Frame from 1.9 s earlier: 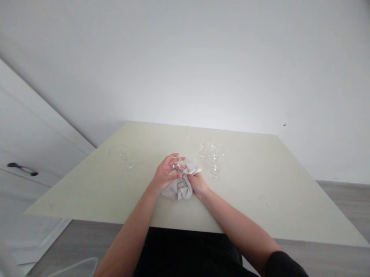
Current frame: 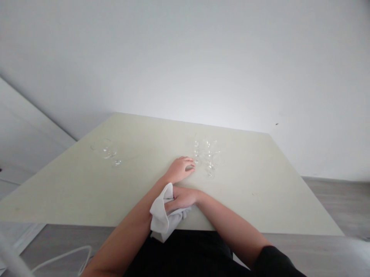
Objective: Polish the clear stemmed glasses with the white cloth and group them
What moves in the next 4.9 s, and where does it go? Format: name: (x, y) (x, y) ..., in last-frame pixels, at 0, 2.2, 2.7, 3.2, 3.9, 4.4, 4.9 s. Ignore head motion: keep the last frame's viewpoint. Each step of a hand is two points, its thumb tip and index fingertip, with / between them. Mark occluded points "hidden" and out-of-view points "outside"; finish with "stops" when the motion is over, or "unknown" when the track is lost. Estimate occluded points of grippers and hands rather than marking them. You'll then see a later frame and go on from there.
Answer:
white cloth: (164, 215) hidden hidden hidden (176, 178) stops
clear stemmed glass: (110, 152) (110, 152) (149, 166) (175, 175) (172, 171) stops
left hand: (195, 170)/(196, 169) (144, 157)/(136, 153) unknown

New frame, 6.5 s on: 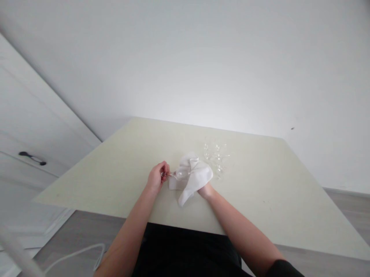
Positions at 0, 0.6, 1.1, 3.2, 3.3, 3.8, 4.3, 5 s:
white cloth: (193, 178) (188, 190) (186, 191) hidden (189, 181) (185, 199) (187, 201) (180, 193)
clear stemmed glass: (183, 172) (182, 181) (182, 181) (190, 166) (194, 163) (176, 178) (177, 178) (180, 173)
left hand: (168, 163)/(165, 172) (170, 166)/(169, 177) (168, 166)/(167, 176) (182, 173)/(179, 179) (176, 169)/(176, 172) (172, 180)/(181, 168) (169, 181)/(180, 166) (174, 177)/(180, 167)
right hand: (190, 172)/(187, 166) (183, 184)/(186, 182) (183, 186)/(186, 186) unknown

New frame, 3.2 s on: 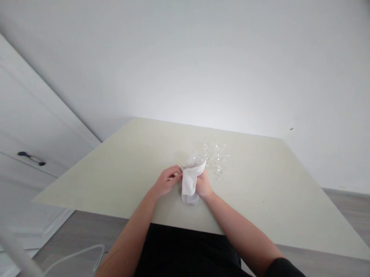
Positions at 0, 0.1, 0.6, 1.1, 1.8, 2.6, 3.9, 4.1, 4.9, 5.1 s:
white cloth: hidden (190, 181) (187, 199) (188, 201) (181, 193) (180, 204) (182, 191) (180, 194) (180, 225) (181, 224)
clear stemmed glass: (191, 166) (195, 164) (177, 178) (178, 178) (181, 174) (179, 177) (173, 170) (167, 166) (198, 168) (201, 168)
left hand: (183, 174)/(180, 179) (177, 169)/(177, 172) (173, 180)/(182, 168) (170, 182)/(182, 167) (175, 177)/(181, 167) (173, 179)/(184, 170) (172, 177)/(172, 158) (168, 172)/(167, 157) (205, 174)/(202, 161) (206, 176)/(204, 163)

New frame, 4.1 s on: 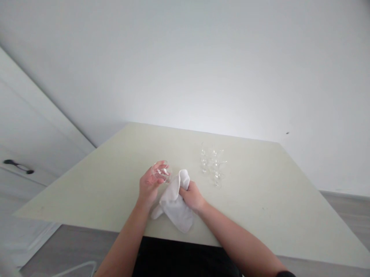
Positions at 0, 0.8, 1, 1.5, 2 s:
white cloth: (175, 202) (175, 238) (176, 236) (180, 232) hidden
clear stemmed glass: (161, 173) (193, 175) (197, 175) (202, 178) (203, 178)
left hand: (162, 180)/(162, 164) (201, 180)/(198, 167) (202, 183)/(200, 169) (202, 184)/(203, 180) (203, 184)/(202, 182)
right hand: (175, 188)/(173, 188) (168, 246)/(161, 238) stops

